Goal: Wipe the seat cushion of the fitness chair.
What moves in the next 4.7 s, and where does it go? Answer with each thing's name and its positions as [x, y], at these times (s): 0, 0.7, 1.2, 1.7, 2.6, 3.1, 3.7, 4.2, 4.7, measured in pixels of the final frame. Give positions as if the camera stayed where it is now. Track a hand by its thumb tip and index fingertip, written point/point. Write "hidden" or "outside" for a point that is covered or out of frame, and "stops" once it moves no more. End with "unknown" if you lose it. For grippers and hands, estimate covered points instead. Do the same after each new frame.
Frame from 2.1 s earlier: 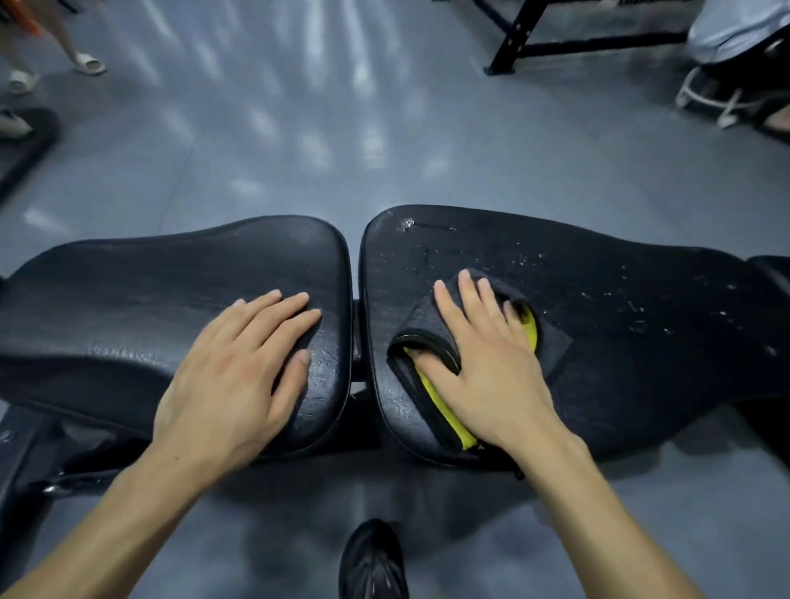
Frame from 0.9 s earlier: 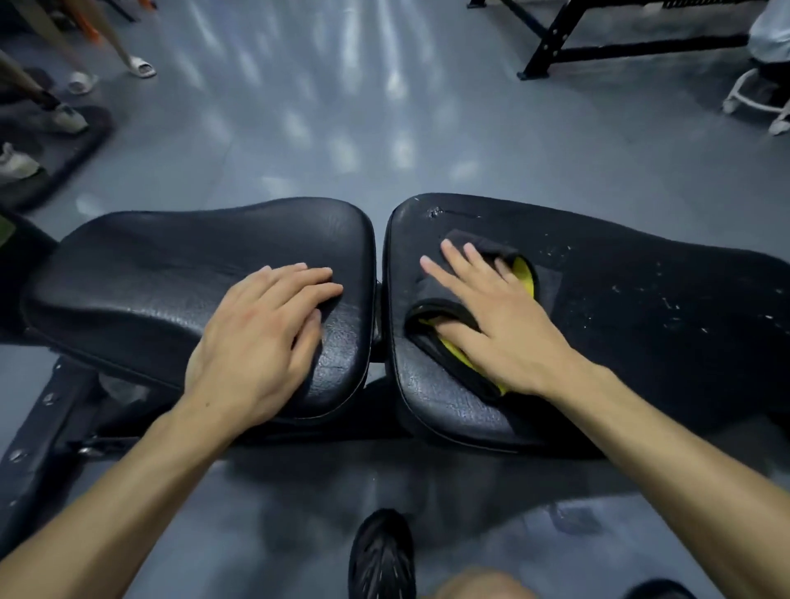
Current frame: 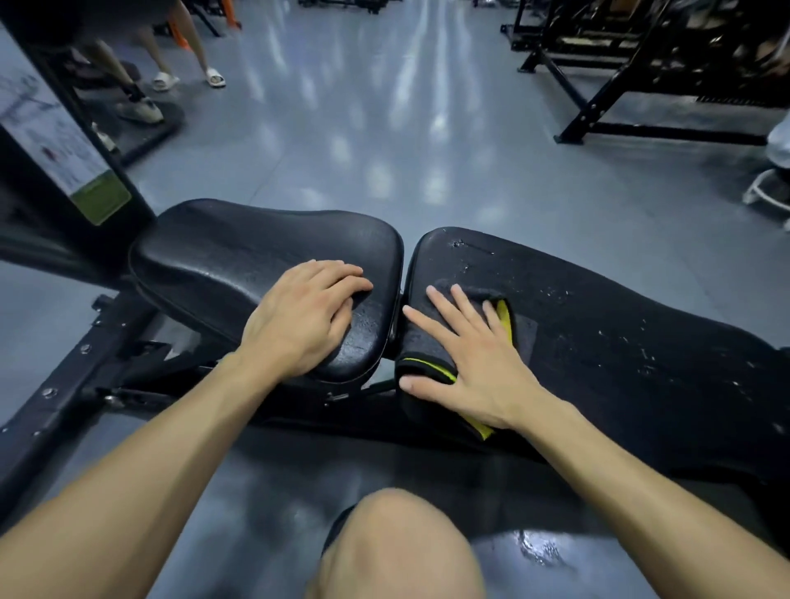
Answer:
grey and yellow cleaning cloth: [463, 361] [471, 295] [458, 319] [457, 261] [472, 312] [523, 366] [501, 286] [498, 284] [541, 301]
left hand: [346, 303]/[360, 290] [350, 302]/[360, 286] [356, 304]/[364, 286] [353, 302]/[365, 286] [353, 303]/[365, 290] [432, 285]/[436, 268] stops
right hand: [402, 384]/[403, 308] [432, 303]/[415, 257] [433, 333]/[398, 284] [429, 261]/[412, 230] [435, 318]/[411, 276] [490, 369]/[460, 319] [468, 278]/[454, 248] [472, 265]/[453, 241] [519, 291]/[498, 259]

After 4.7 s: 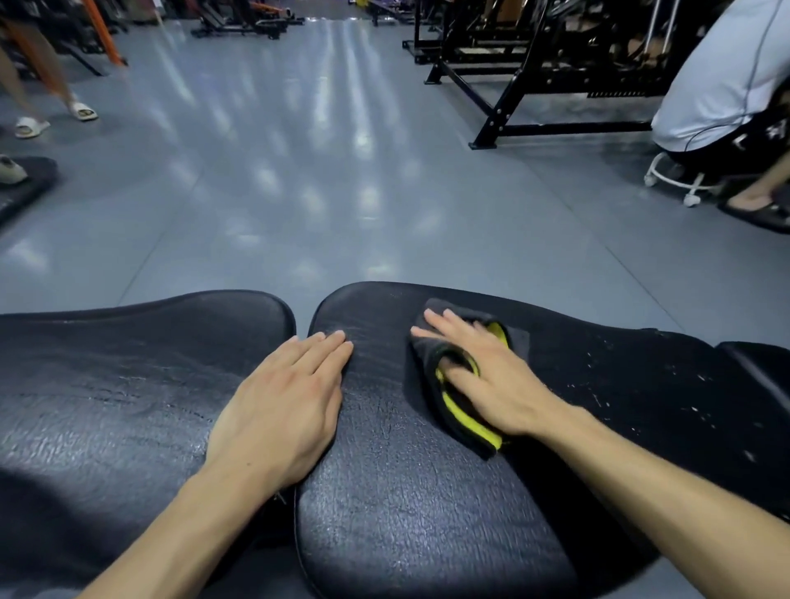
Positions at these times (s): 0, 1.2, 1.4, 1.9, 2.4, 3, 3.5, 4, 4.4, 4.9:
grey and yellow cleaning cloth: [469, 373] [434, 351] [419, 512] [510, 597] outside outside [631, 516] [668, 483] [623, 420] [667, 498]
left hand: [333, 381]/[338, 355] [329, 377]/[338, 349] [330, 378]/[339, 353] [331, 377]/[339, 350] [428, 417]/[411, 387] [491, 485]/[477, 442] [466, 430]/[453, 393] [469, 403]/[453, 367] [455, 417]/[448, 374] [456, 417]/[448, 379]
right hand: [441, 363]/[410, 326] [401, 332]/[386, 296] [386, 540]/[327, 461] outside/[417, 518] outside/[487, 529] [601, 593]/[566, 507] [597, 479]/[574, 424] [614, 460]/[603, 410] [595, 387]/[585, 356] [643, 482]/[593, 428]

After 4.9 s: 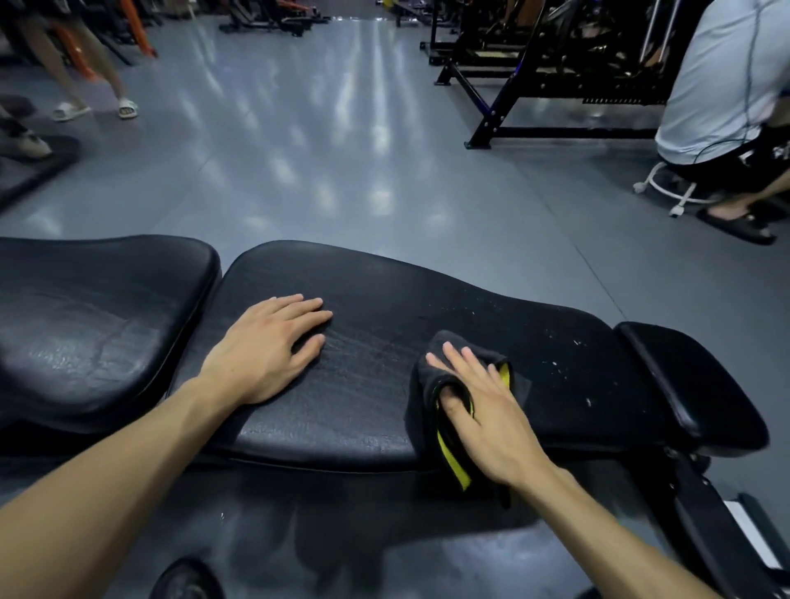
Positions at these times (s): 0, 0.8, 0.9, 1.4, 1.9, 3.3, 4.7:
grey and yellow cleaning cloth: [467, 403] [432, 374] [439, 346] [435, 304] [437, 288] [499, 306] [530, 318]
left hand: [320, 336]/[327, 312] [322, 335]/[327, 313] [324, 334]/[329, 311] [324, 334]/[330, 311] [324, 335]/[329, 310] [405, 343]/[403, 322] [407, 344]/[403, 324]
right hand: [444, 386]/[428, 352] [395, 366]/[376, 337] [413, 323]/[398, 303] [411, 278]/[411, 263] [412, 260]/[420, 252] [480, 278]/[473, 269] [515, 295]/[503, 283]

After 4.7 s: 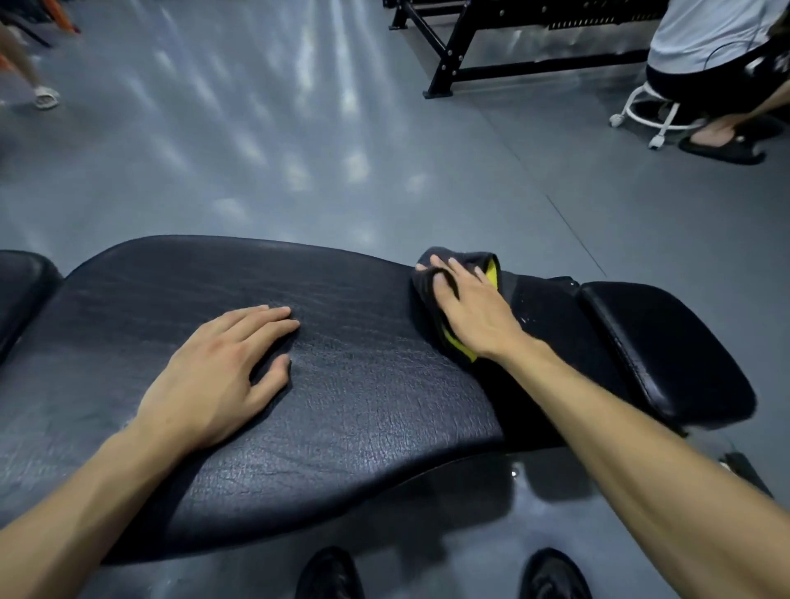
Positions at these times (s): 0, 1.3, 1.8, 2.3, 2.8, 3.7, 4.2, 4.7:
grey and yellow cleaning cloth: [462, 299] [599, 408] [622, 406] [594, 354] [553, 327] [542, 287] [576, 408] [621, 421]
left hand: [284, 361]/[292, 330] [290, 364]/[292, 333] [420, 376]/[422, 340] stops
right hand: [437, 274]/[428, 258] [596, 380]/[564, 354] [635, 367]/[611, 351] [594, 309]/[590, 303] [528, 293]/[518, 279] [534, 248]/[527, 283] [571, 393]/[526, 373] [619, 389]/[593, 354]

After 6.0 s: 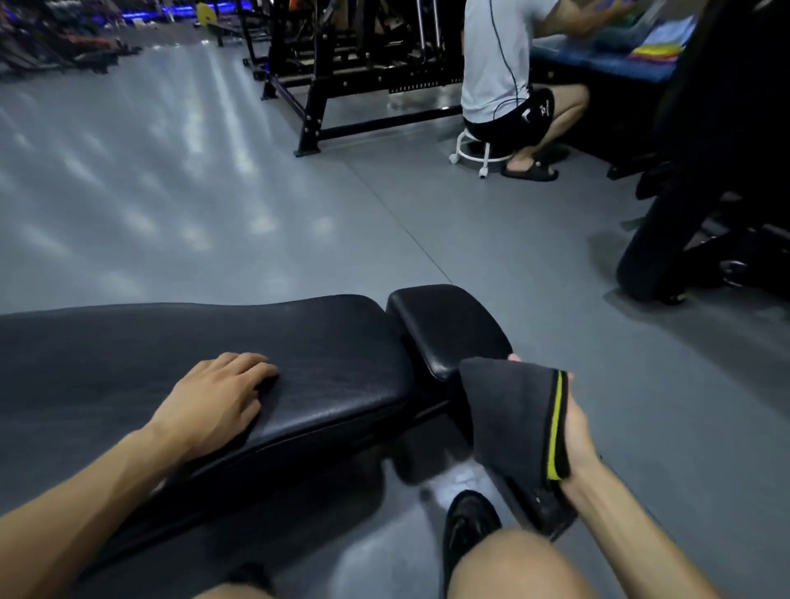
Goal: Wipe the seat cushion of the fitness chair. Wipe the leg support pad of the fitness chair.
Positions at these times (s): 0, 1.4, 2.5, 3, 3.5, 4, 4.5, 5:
grey and yellow cleaning cloth: [516, 417] [458, 352] [451, 357] [461, 355] [461, 364] [481, 332] [482, 309] [465, 298]
left hand: [252, 396]/[271, 374] [351, 356]/[360, 343] [352, 353]/[359, 344] [352, 351]/[359, 344] [353, 352]/[360, 344] [353, 354]/[360, 344] stops
right hand: [541, 374]/[509, 369] [438, 305]/[443, 297] [426, 326]/[450, 326] [492, 327]/[499, 328] [465, 338]/[480, 344] [445, 325]/[483, 303] [464, 305]/[477, 308] [438, 306]/[440, 294]

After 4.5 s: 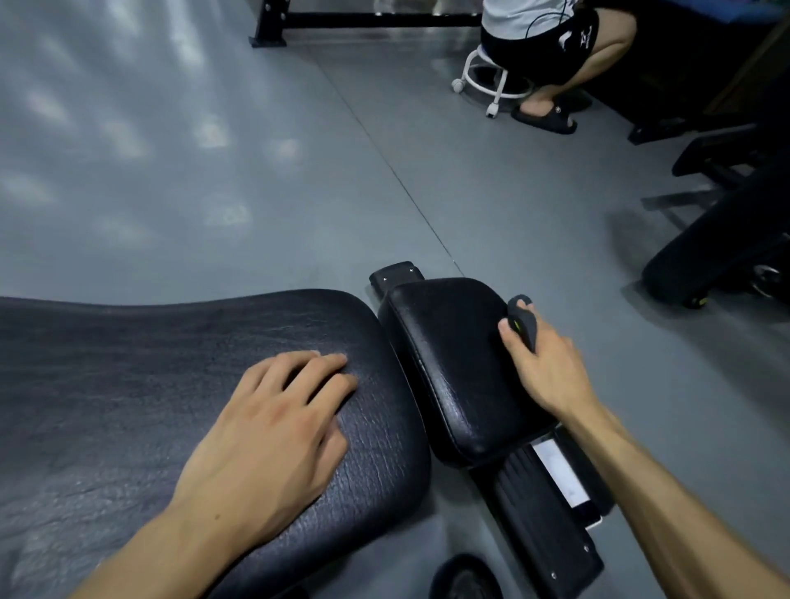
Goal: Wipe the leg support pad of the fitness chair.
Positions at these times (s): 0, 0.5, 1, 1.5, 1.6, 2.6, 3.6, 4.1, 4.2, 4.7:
grey and yellow cleaning cloth: [523, 329] [510, 318] [475, 307] [444, 282] [439, 339] [464, 381] [411, 312] [395, 281] [430, 274] [399, 297]
left hand: [328, 430]/[342, 392] [328, 430]/[342, 393] [327, 434]/[341, 396] [329, 432]/[341, 393] [330, 433]/[342, 394] [326, 434]/[339, 395] [330, 429]/[344, 393] [337, 361]/[351, 343] [338, 362]/[352, 345] [338, 370]/[350, 346]
right hand: [501, 323]/[510, 321] [468, 328]/[466, 301] [463, 306]/[442, 297] [426, 270]/[410, 282] [436, 345]/[410, 343] [443, 387]/[421, 365] [392, 320]/[381, 308] [353, 250]/[390, 275] [390, 243]/[417, 269] [348, 271]/[393, 298]

